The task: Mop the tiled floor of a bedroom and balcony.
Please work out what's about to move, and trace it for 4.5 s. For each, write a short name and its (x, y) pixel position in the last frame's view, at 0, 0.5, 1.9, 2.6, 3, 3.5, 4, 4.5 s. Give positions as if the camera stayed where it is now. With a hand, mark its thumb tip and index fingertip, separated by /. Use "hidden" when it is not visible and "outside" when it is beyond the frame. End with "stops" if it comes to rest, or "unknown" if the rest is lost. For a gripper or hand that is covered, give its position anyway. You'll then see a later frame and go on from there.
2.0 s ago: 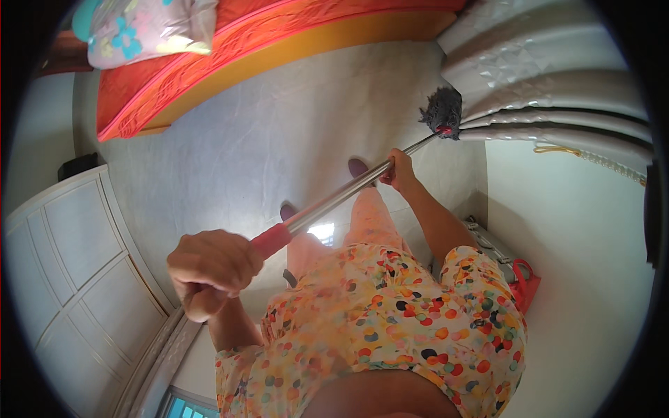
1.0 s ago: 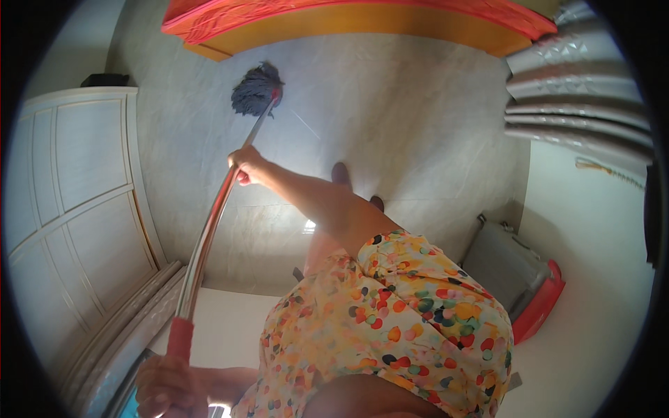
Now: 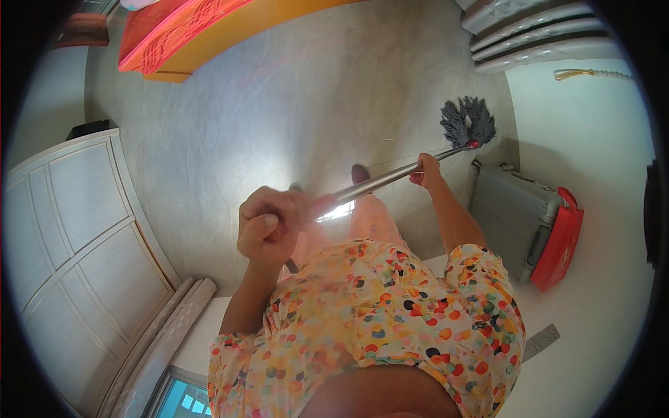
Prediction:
gray string mop with metal handle and red grip: (393, 176) (348, 197) (363, 182) (363, 202) (354, 173) (362, 122) (324, 179) (382, 160)
left hand: (273, 222)/(287, 216) (153, 320)/(170, 318) (197, 266)/(204, 231) (181, 317)/(206, 307) (165, 409)/(174, 383) outside outside (236, 268)/(252, 263)
right hand: (417, 161)/(418, 163) (357, 175)/(356, 185) (381, 165)/(383, 171) (376, 186)/(377, 190) (345, 154)/(347, 154) (337, 91)/(341, 95) (326, 137)/(334, 142) (409, 132)/(414, 138)

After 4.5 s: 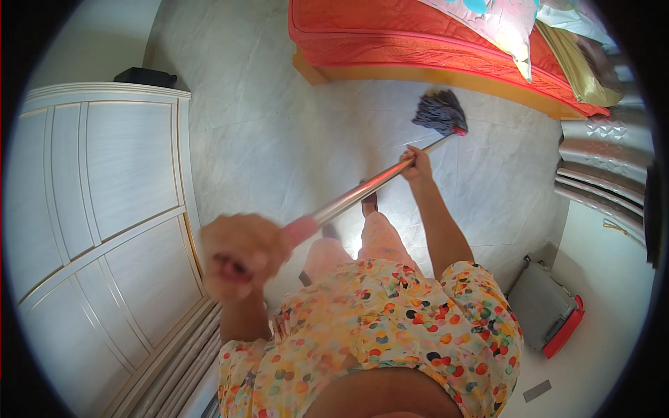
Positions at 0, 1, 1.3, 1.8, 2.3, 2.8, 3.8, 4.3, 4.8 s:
gray string mop with metal handle and red grip: (378, 180) (346, 168) (323, 168) (355, 171) (399, 142) (359, 197) (334, 183) (418, 170) (473, 191)
left hand: (247, 285)/(260, 281) (187, 370)/(228, 342) (195, 375)/(177, 341) (167, 299)/(159, 264) (304, 254)/(324, 204) (171, 234)/(195, 186) outside unknown
right hand: (408, 147)/(413, 152) (337, 145)/(337, 147) (307, 155)/(311, 155) (356, 154)/(359, 157) (400, 122)/(402, 124) (365, 191)/(365, 196) (299, 161)/(301, 165) (369, 149)/(369, 154) (452, 183)/(446, 186)

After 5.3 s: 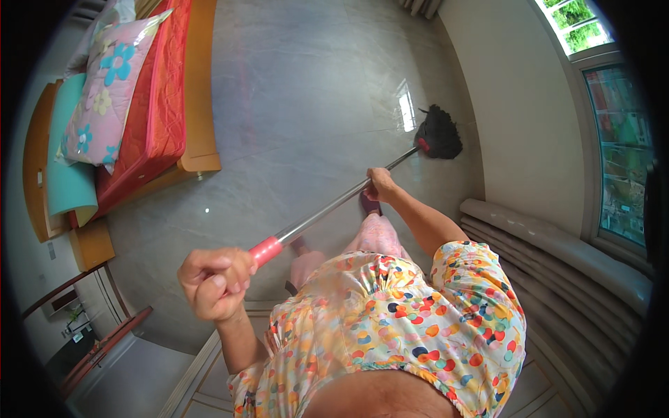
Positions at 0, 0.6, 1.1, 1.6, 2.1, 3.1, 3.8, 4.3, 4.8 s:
gray string mop with metal handle and red grip: (349, 193) (285, 258) (314, 215) (378, 154) (394, 167) (411, 167) (503, 162) (498, 125) (469, 135)
left hand: (217, 280)/(219, 264) outside outside (239, 187)/(250, 147) (299, 193)/(321, 172) (563, 339)/(604, 253) (496, 130)/(509, 126) (518, 59)/(540, 60) (532, 10)/(538, 19)
right hand: (365, 177)/(366, 181) (275, 238)/(279, 241) (295, 210)/(296, 212) (384, 152)/(383, 157) (403, 162)/(401, 166) (352, 159)/(353, 162) (486, 160)/(486, 162) (470, 127)/(467, 130) (429, 153)/(426, 157)

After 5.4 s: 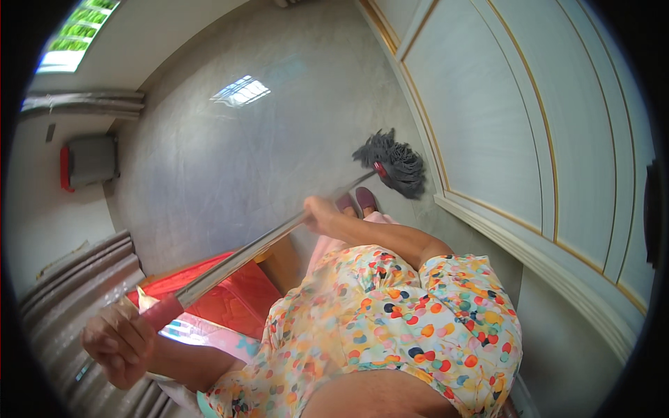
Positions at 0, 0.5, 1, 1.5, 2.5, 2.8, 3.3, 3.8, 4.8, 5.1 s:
gray string mop with metal handle and red grip: (284, 228) (319, 168) (260, 229) (275, 259) (328, 227) (298, 253) (255, 277) (303, 226) (336, 233) (323, 241)
left hand: (118, 356)/(121, 352) (222, 350)/(220, 339) outside/(165, 404) (166, 394)/(155, 380) (212, 339)/(209, 331) (208, 398)/(203, 390) outside (193, 361)/(187, 351) (224, 322)/(226, 315) (206, 344)/(204, 340)
right hand: (307, 203)/(310, 203) (320, 138)/(322, 141) (270, 200)/(271, 204) (304, 224)/(308, 227) (348, 202)/(347, 208) (307, 230)/(308, 237) (261, 259)/(264, 260) (323, 202)/(326, 203) (368, 202)/(371, 205) (349, 228)/(349, 223)

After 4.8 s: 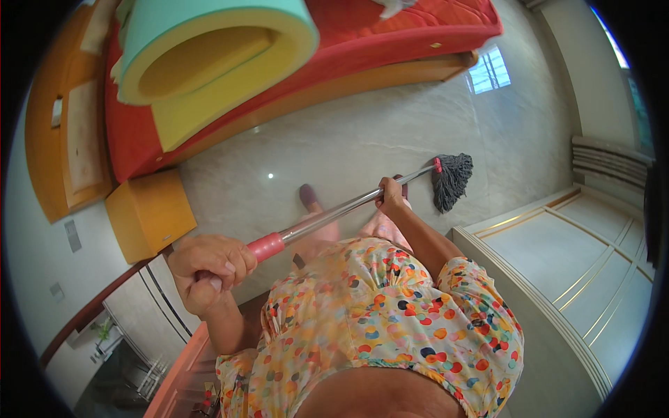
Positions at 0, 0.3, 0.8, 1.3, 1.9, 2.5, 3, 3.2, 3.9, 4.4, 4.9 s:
gray string mop with metal handle and red grip: (355, 203) (338, 208) (283, 223) (330, 186) (406, 149) (356, 163) (327, 199) (333, 194) (440, 134) (442, 153) (450, 187)
left hand: (221, 279)/(230, 271) (190, 305)/(189, 300) outside/(205, 414) outside/(109, 406) (292, 244)/(319, 218) (193, 286)/(201, 266) outside outside (368, 217)/(407, 187) (336, 90)/(404, 50) (522, 151)/(508, 154)
right hand: (382, 183)/(383, 186) (355, 204)/(357, 200) (277, 200)/(279, 206) (311, 177)/(312, 182) (408, 135)/(409, 140) (357, 148)/(352, 153) (299, 178)/(299, 183) (310, 176)/(311, 180) (420, 119)/(422, 120) (413, 144)/(411, 150) (428, 186)/(422, 191)

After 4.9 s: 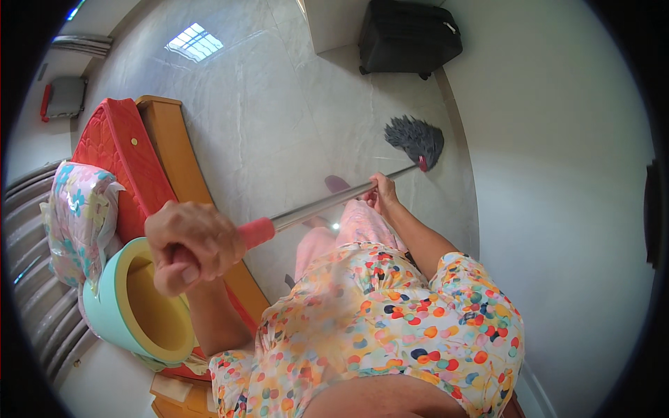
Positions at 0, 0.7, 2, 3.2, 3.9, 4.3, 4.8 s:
gray string mop with metal handle and red grip: (346, 195) (286, 235) (267, 268) (276, 238) (234, 315) (340, 278) (333, 231)
left hand: (192, 271)/(208, 261) (189, 381)/(188, 381) (183, 381)/(171, 368) (197, 374)/(193, 368) outside (222, 415)/(216, 406) (210, 340)/(216, 333)
right hand: (373, 175)/(371, 183) (305, 201)/(307, 208) (307, 216)/(311, 218) (305, 217)/(305, 212) (262, 266)/(267, 268) (375, 213)/(380, 217) (375, 194)/(378, 193)

